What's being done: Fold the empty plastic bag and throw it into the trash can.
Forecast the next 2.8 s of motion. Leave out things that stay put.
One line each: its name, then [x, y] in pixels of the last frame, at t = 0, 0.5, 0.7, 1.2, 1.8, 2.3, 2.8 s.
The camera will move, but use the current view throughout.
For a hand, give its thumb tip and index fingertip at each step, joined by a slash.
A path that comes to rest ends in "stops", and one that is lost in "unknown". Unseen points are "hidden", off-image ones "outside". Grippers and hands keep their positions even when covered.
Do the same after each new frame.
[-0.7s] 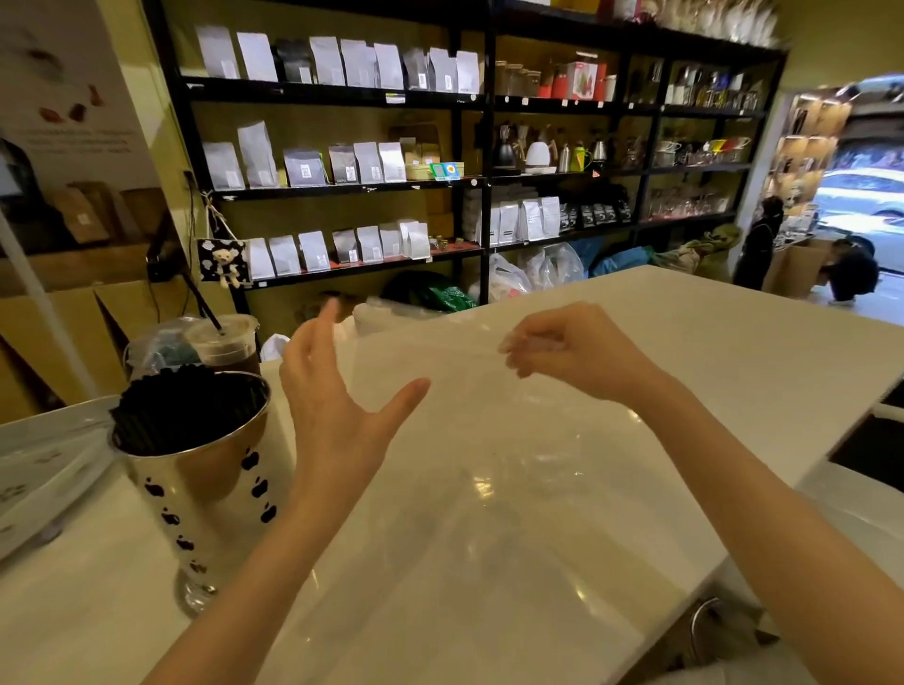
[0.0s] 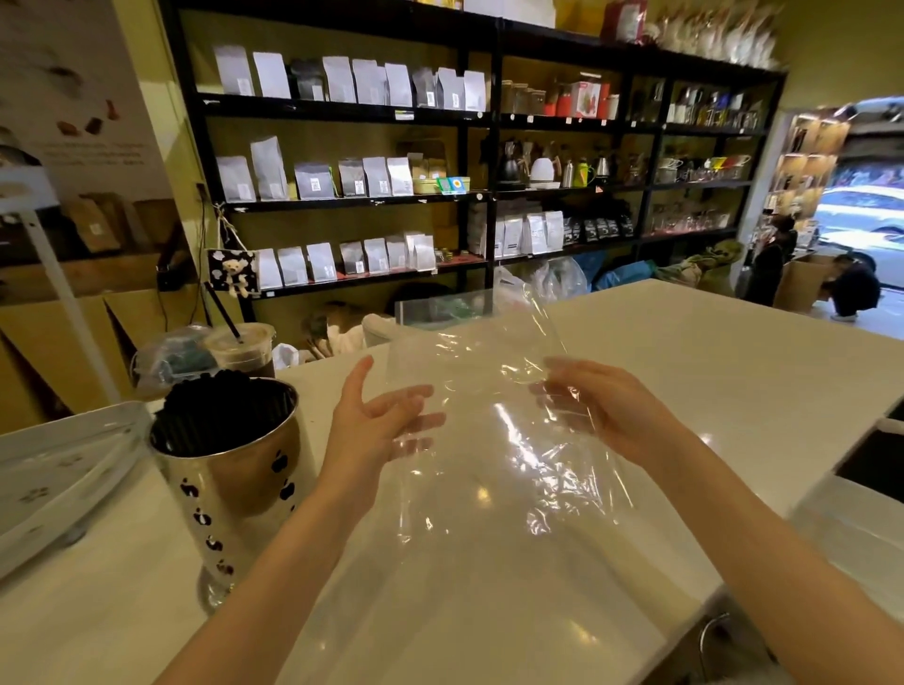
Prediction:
clear plastic bag: [494, 417] [520, 468] [536, 538] outside outside outside outside
left hand: [422, 393]/[378, 349] [438, 448]/[441, 403] [440, 477]/[431, 426] outside unknown
right hand: [544, 378]/[535, 361] [598, 402]/[580, 353] [610, 430]/[578, 397] [593, 609]/[600, 612] outside outside outside

